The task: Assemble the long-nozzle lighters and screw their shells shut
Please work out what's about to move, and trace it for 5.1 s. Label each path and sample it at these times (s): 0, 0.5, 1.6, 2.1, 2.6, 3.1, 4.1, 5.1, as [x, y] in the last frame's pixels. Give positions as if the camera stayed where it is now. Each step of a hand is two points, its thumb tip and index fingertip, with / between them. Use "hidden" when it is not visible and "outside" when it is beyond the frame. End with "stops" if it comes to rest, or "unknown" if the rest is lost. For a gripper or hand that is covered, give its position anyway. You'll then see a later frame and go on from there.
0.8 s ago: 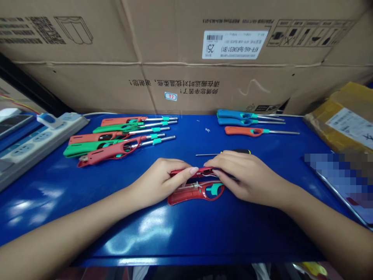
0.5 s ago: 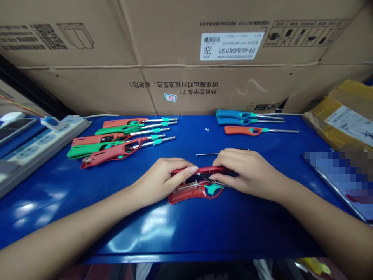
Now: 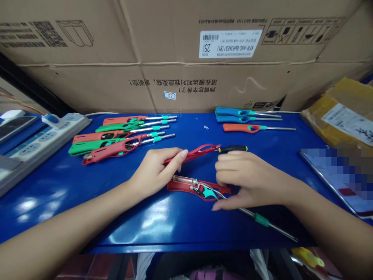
red lighter shell cover: [194, 154] [207, 200] [203, 197] [203, 197] [203, 197] [203, 197] [201, 197] [201, 180]
red lighter body with gas tank: [195, 187] [201, 174] [199, 169] [196, 173] [196, 171] [196, 168] [196, 163] [196, 159]
metal nozzle with wired igniter: [254, 215] [236, 166] [241, 157] [238, 157] [235, 157] [237, 158] [247, 154] [251, 155]
turquoise lighter trigger: [209, 193] [211, 174] [208, 170] [206, 174] [208, 174] [209, 169] [221, 170] [221, 170]
left hand: [186, 153]/[182, 170] [200, 188]/[192, 197] [194, 180]/[190, 182] [198, 174]/[200, 170] [192, 171]/[191, 168] [192, 174]/[195, 164] [193, 196]/[193, 180] [187, 161]/[189, 153]
right hand: [213, 208]/[227, 188] [223, 168]/[222, 167] [212, 165]/[212, 168] [210, 169]/[212, 173] [216, 163]/[215, 164] [226, 158]/[221, 156] [236, 154]/[237, 156] [248, 156]/[245, 156]

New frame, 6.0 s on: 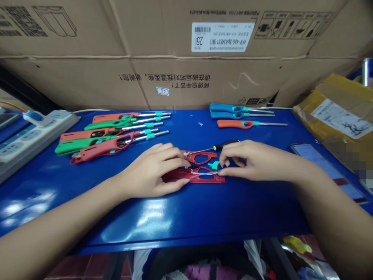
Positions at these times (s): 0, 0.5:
left hand: [186, 180]/[190, 169] [173, 154]/[181, 149]
right hand: [221, 174]/[225, 170] [230, 146]/[226, 144]

